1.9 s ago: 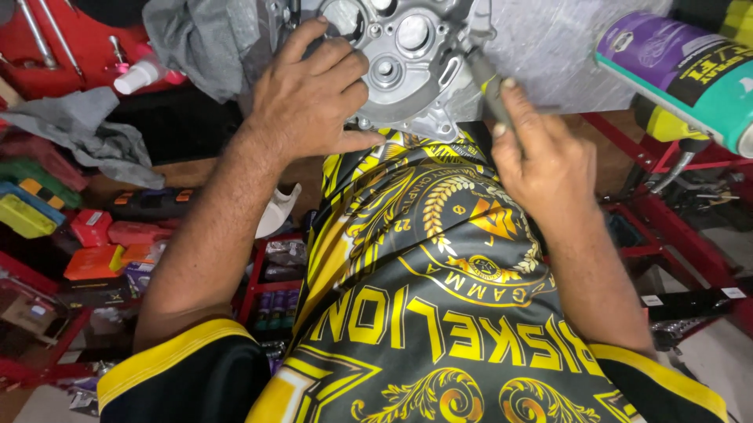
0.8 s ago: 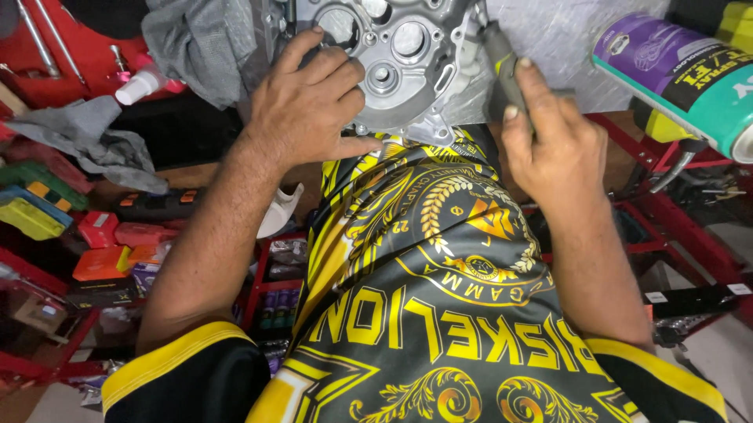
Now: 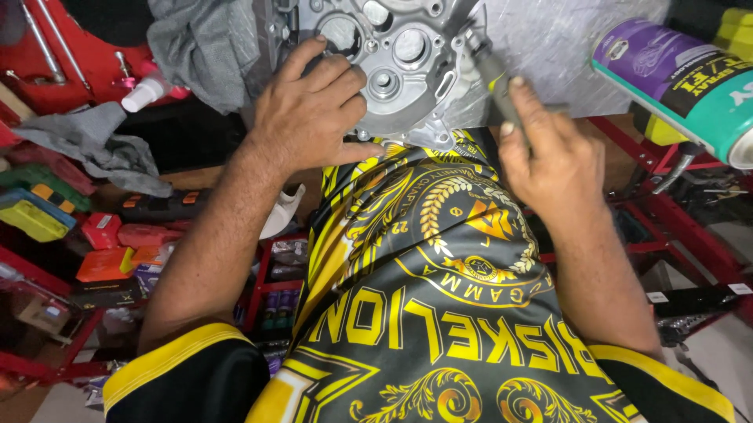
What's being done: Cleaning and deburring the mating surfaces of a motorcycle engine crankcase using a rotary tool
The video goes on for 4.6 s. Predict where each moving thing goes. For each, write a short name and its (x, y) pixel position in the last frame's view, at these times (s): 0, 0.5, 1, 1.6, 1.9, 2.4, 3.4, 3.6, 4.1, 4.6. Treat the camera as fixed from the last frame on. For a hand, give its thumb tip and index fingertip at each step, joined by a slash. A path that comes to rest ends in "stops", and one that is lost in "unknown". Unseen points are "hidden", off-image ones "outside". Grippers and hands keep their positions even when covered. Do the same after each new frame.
grey and green rotary tool handpiece: (497, 82) (508, 67) (516, 68) (535, 38) (540, 49) (524, 56) (541, 41) (541, 39) (543, 50) (536, 58)
right hand: (509, 128)/(518, 82) (522, 113)/(535, 65) (526, 113)/(543, 63) (543, 90)/(562, 39) (549, 99)/(564, 48) (533, 102)/(549, 53) (547, 91)/(564, 40) (548, 92)/(565, 40) (549, 102)/(567, 52) (538, 108)/(556, 62)

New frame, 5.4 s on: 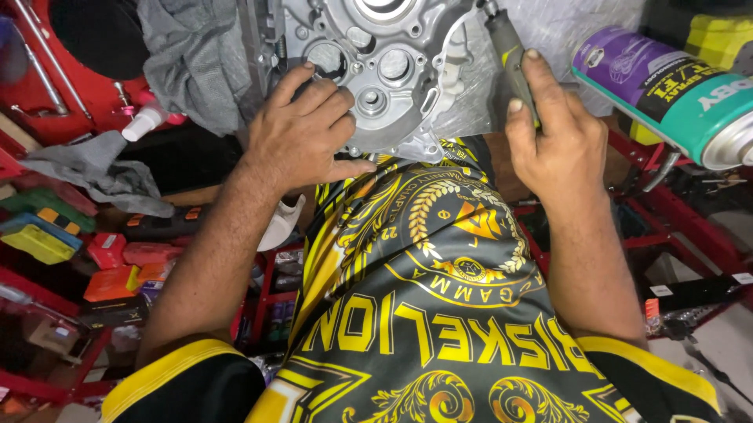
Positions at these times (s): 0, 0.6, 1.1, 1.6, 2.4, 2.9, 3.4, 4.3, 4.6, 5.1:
grey and green rotary tool handpiece: (511, 54) (509, 65) (512, 58) (510, 56) (523, 77) (562, 151) (509, 168) (509, 190) (527, 183) outside
purple and teal spray can: (668, 92) (668, 92) (668, 92) (668, 92) (668, 92) (668, 92) (668, 92) (668, 92) (668, 92) (709, 82)
left hand: (382, 166)/(343, 122) (381, 166)/(343, 122) (381, 166)/(343, 122) (380, 164)/(343, 122) (386, 167)/(351, 123) (484, 170)/(482, 140) (498, 158)/(497, 150) (497, 182)/(495, 167) (518, 174)/(516, 163) (624, 16)/outside
right hand: (520, 104)/(531, 58) (516, 112)/(528, 68) (519, 105)/(532, 58) (521, 100)/(534, 53) (523, 121)/(535, 78) (579, 190)/(577, 149) (697, 150)/(709, 145) (747, 93)/outside outside (698, 142)/outside

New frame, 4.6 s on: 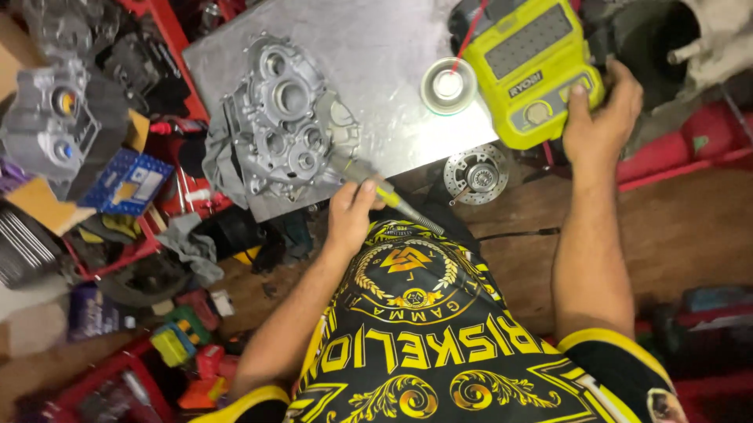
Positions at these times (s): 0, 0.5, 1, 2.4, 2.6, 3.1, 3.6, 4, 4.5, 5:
grey and green rotary tool handpiece: (373, 186) (404, 65) (418, 62) (421, 82) stops
purple and teal spray can: (448, 87) (456, 90) (477, 112) (364, 215) (365, 215) (361, 205) (364, 189) stops
left hand: (370, 183)/(382, 182) (419, 82)/(412, 66) (418, 110)/(425, 75) (325, 160)/(311, 131) (325, 161)/(307, 126) (326, 154)/(303, 111) (334, 145)/(318, 88) (336, 139)/(328, 90) (321, 141)/(315, 115) (337, 150)/(318, 83)
right hand: (579, 90)/(614, 65) (426, 115)/(486, 67) (438, 129)/(494, 92) (329, 223)/(324, 197) (329, 223)/(324, 196) (324, 212)/(319, 186) (324, 193)/(323, 164) (321, 199)/(322, 170) (320, 197)/(321, 170) (325, 194)/(324, 165)

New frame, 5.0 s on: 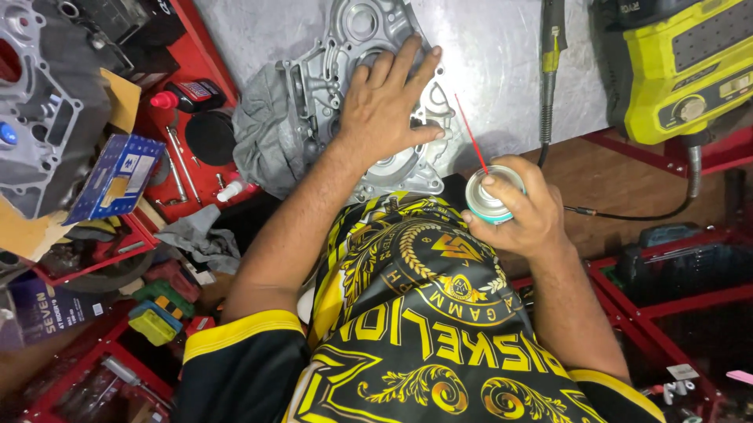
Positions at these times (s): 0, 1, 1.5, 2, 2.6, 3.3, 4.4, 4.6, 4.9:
grey and green rotary tool handpiece: (551, 54) (551, 54) (551, 54) (558, 31) (544, 106) (509, 145) (461, 130) (462, 127) (460, 135)
purple and teal spray can: (494, 196) (616, 40) outside outside hidden hidden hidden hidden hidden
left hand: (439, 136)/(436, 50) (431, 153)/(419, 117) (466, 159)/(468, 133) (573, 54)/(530, 26) (564, 128)/(541, 118) (541, 198)/(516, 166) (433, 161)/(417, 141) stops
right hand: (466, 209)/(487, 181) (543, 104)/(652, 74) unknown

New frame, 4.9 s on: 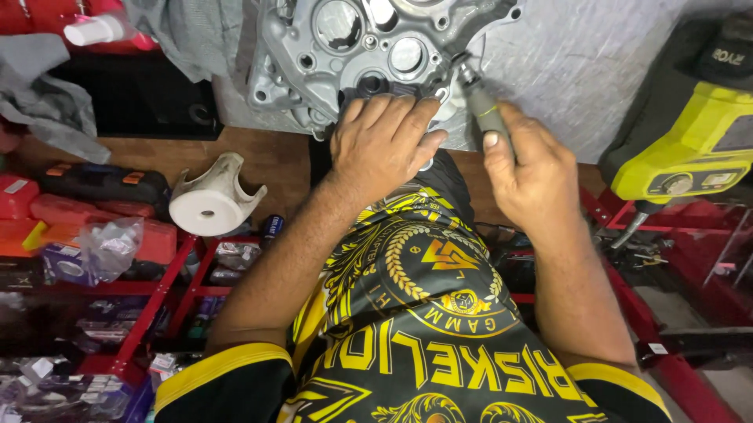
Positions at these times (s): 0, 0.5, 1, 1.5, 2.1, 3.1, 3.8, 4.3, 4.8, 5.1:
grey and green rotary tool handpiece: (487, 115) (492, 113) (485, 113) (524, 83) (504, 102) (544, 78) (540, 124) (569, 186) (573, 196) (546, 182)
left hand: (446, 135)/(434, 99) (446, 135)/(435, 99) (446, 134)/(436, 99) (446, 130)/(431, 103) (445, 134)/(435, 99) (445, 127)/(433, 104) (486, 154)/(476, 118) (512, 146)/(515, 141) (519, 159)/(517, 149) (515, 152)/(513, 144)
right hand: (496, 132)/(498, 102) (497, 129)/(499, 99) (486, 132)/(488, 101) (525, 110)/(537, 74) (505, 121)/(510, 89) (541, 103)/(554, 66) (518, 148)/(539, 120) (676, 195)/(720, 196) (682, 191)/(705, 193) (699, 191)/(707, 196)

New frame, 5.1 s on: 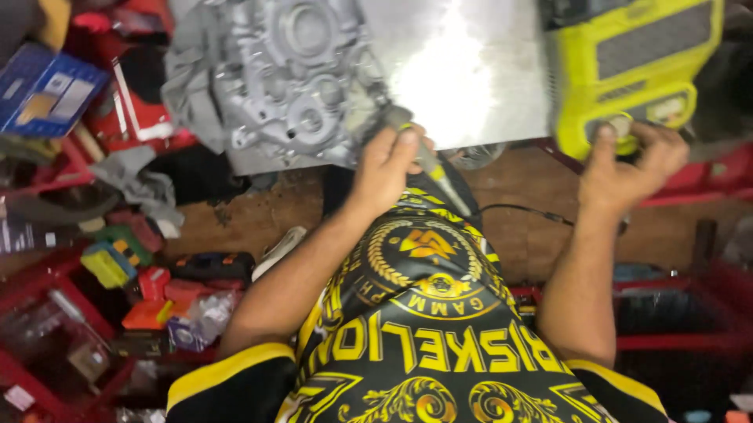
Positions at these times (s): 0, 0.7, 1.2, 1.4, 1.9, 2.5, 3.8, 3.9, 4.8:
grey and green rotary tool handpiece: (416, 146) (407, 132) (405, 124) (396, 113) (390, 113) (389, 116) (388, 118) (387, 122) (386, 131)
left hand: (412, 136)/(422, 134) (407, 123)/(424, 132) (404, 113)/(418, 130) (388, 108)/(407, 127) (385, 117)/(404, 124) (383, 121)/(402, 123) (382, 123)/(401, 126) (383, 127)/(400, 128) (383, 136)/(400, 135)
right hand: (609, 125)/(630, 129) (608, 123)/(625, 127) (450, 162)/(469, 133) (415, 157)/(417, 123) (410, 150)/(405, 116) (412, 152)/(404, 118) (413, 155)/(406, 122) (413, 157)/(404, 124) (412, 163)/(401, 132)

